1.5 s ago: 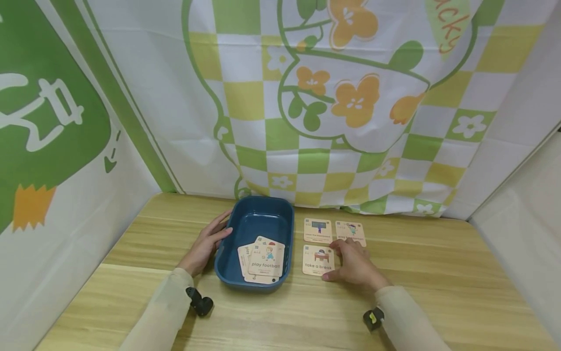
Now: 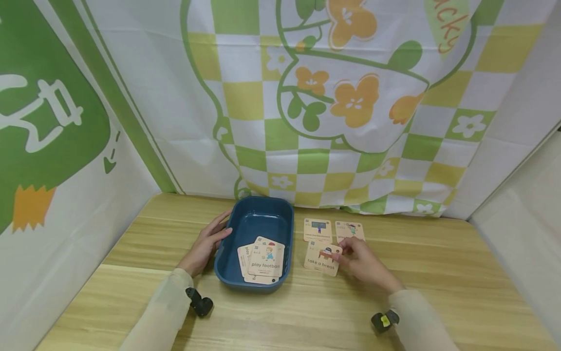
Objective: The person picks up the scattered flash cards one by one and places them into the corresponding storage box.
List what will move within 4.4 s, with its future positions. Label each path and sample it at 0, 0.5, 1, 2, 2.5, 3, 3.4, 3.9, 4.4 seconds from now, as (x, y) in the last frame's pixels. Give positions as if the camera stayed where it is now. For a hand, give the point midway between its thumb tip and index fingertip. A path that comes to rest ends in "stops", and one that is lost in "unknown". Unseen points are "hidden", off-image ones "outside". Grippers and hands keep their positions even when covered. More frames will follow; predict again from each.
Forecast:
"take a break" flash card: (323, 258) (324, 257) (326, 251) (326, 230) (320, 226) (294, 231) (275, 236) (269, 245) (270, 251)
right hand: (326, 252) (326, 252) (329, 244) (332, 225) (326, 222) (299, 226) (283, 230) (275, 238) (274, 246)

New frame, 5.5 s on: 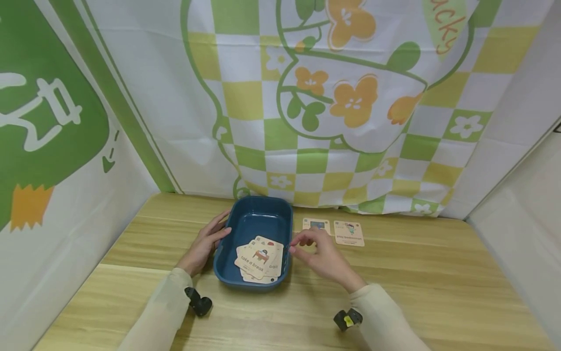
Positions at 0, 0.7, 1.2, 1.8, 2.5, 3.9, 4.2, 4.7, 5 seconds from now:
right hand: (282, 247) (308, 248) (323, 251) (336, 241) (342, 232) (351, 233) (357, 232) stops

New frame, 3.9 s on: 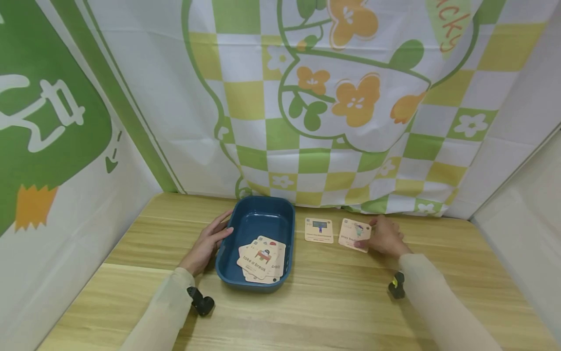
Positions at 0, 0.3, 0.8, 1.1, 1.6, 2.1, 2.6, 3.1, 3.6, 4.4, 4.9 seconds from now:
flash card with a child in teal: (355, 235) (357, 237) (359, 234) (357, 235) (356, 232) (354, 221) (347, 221) (330, 227) (312, 232) (279, 237) (272, 244)
right hand: (354, 233) (359, 232) (361, 232) (360, 232) (359, 228) (360, 219) (352, 219) (336, 225) (317, 229) (285, 231) (279, 237)

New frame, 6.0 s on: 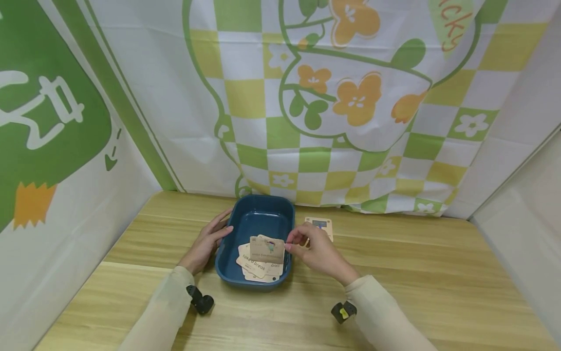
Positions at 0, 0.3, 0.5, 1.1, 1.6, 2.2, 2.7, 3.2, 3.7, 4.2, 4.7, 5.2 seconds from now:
flash card with a blackboard picture: (320, 226) (320, 226) (320, 226) (320, 226) (320, 226) (320, 226) (320, 226) (318, 229) (317, 230) (321, 232) (322, 237) (323, 240)
right hand: (279, 245) (280, 245) (283, 244) (299, 241) (314, 243) (316, 235) (320, 232) (319, 227) (318, 229) (318, 229) (324, 231) (328, 233)

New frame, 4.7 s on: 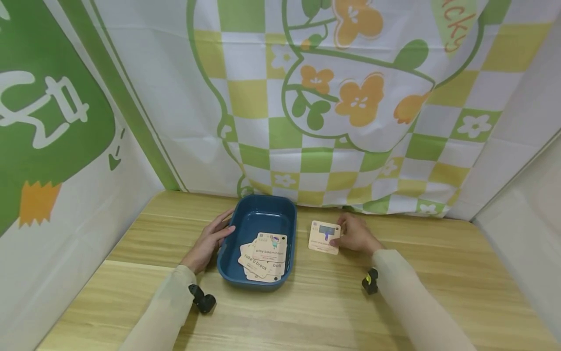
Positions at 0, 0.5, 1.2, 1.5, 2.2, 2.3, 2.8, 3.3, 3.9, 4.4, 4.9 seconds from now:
flash card with a blackboard picture: (324, 237) (326, 239) (328, 247) (329, 239) (324, 224) (318, 224) (284, 232) (272, 236) (271, 246) stops
right hand: (325, 232) (330, 233) (332, 241) (333, 234) (329, 222) (324, 222) (290, 227) (277, 230) (276, 239) stops

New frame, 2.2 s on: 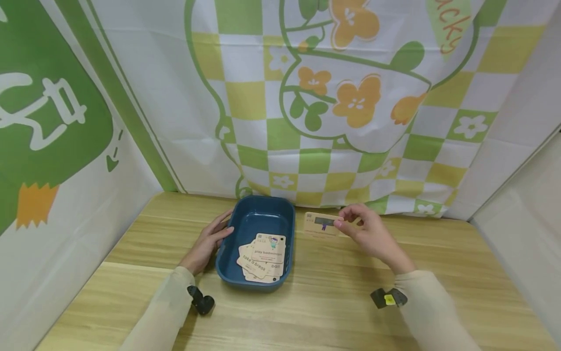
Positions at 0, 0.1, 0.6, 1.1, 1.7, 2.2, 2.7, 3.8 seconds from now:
flash card with a blackboard picture: (322, 224) (316, 224) (282, 233) (270, 237) (270, 247) stops
right hand: (327, 222) (322, 222) (289, 227) (276, 230) (274, 240) (275, 244) (275, 241) (347, 218)

